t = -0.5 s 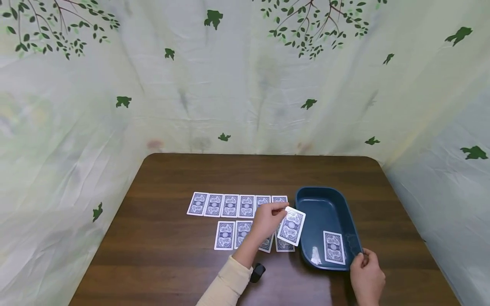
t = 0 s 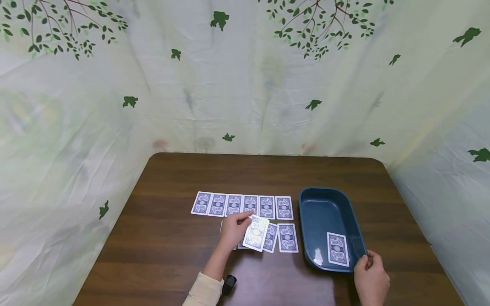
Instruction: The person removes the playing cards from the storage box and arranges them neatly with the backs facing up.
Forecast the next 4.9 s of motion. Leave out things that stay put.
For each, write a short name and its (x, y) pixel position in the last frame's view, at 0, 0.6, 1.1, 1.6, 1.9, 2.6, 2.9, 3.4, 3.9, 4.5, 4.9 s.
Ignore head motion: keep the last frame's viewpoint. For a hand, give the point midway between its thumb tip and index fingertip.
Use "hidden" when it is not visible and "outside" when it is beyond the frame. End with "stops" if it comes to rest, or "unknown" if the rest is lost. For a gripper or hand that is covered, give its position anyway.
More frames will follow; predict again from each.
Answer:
blue-backed playing card: (256, 233) (223, 232) (207, 235) stops
left hand: (245, 216) (210, 218) (194, 221) (198, 223) (200, 223) (200, 223) (200, 222) (199, 212) (228, 197) (267, 195) (295, 205)

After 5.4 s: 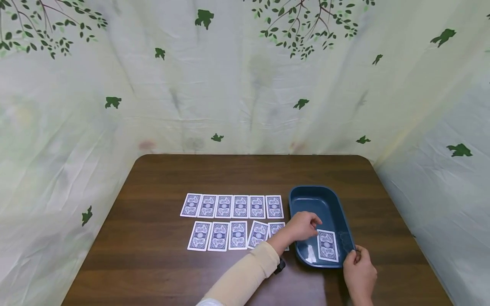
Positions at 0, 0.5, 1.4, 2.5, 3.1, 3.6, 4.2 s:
blue-backed playing card: (328, 246) (328, 246) (328, 246) (326, 252) (324, 251) (315, 231) (276, 218)
left hand: (312, 228) (315, 233) (315, 238) (317, 246) (318, 241) (308, 221) (267, 209)

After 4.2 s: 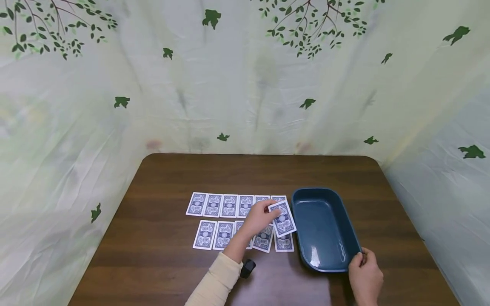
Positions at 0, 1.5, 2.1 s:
blue-backed playing card: (282, 218) (178, 232) (183, 234)
left hand: (273, 209) (169, 220) (175, 222)

